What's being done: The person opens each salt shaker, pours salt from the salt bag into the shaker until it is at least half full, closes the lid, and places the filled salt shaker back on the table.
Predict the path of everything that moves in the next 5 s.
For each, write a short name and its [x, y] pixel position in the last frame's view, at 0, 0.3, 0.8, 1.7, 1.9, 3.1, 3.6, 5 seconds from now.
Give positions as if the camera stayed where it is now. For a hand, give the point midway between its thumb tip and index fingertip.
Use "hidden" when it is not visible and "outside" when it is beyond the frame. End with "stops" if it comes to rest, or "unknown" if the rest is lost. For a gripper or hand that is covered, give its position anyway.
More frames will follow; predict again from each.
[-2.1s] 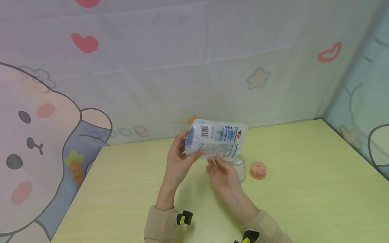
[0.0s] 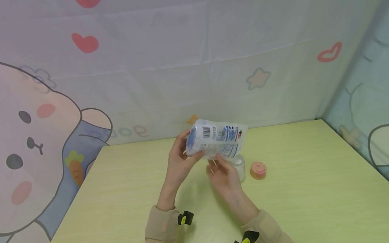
left hand: [197, 141] [198, 140] [197, 140] [199, 141] [199, 141] [197, 144] [195, 144] [190, 149]

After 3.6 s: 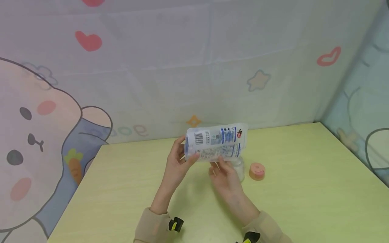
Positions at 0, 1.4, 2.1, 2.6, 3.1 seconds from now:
white salt bag with blue print: [216, 143] [210, 145] [206, 148] [205, 149] [204, 151]
left hand: [193, 143] [188, 148] [187, 152] stops

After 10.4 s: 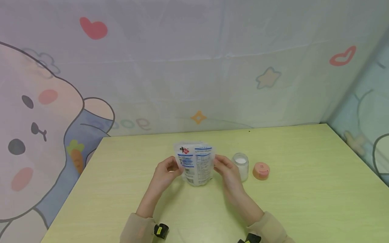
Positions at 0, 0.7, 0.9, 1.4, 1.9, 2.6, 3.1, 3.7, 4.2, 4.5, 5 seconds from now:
left hand: [182, 165] [183, 164] [183, 164] [182, 160] [180, 153] [175, 147] [172, 145] [169, 144] [169, 145] [169, 145] [174, 145]
right hand: [210, 156] [210, 157] [210, 157] [211, 155] [213, 152] [216, 150] [217, 149] [222, 145] [227, 145] [231, 145] [238, 144]

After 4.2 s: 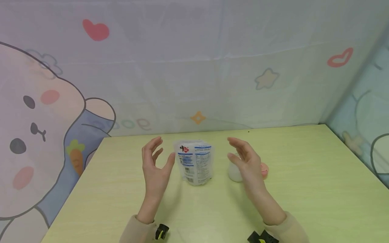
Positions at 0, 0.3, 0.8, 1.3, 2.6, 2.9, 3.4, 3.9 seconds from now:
left hand: [169, 144] [170, 144] [174, 144] [179, 145] [202, 148] [209, 150] [219, 153] [227, 153]
right hand: [227, 145] [230, 145] [237, 144] [241, 145] [250, 147] [250, 148] [251, 150] [251, 152]

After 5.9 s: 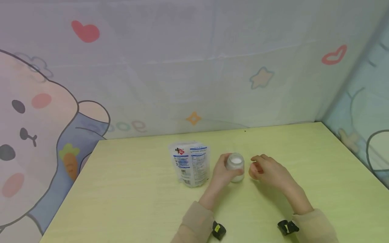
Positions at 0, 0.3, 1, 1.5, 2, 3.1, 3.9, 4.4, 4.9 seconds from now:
pink salt shaker lid: [256, 170] [256, 170] [256, 169] [256, 162] [252, 157] [237, 156] stops
right hand: [247, 163] [247, 165] [248, 163] [248, 156] [245, 151] [230, 150] stops

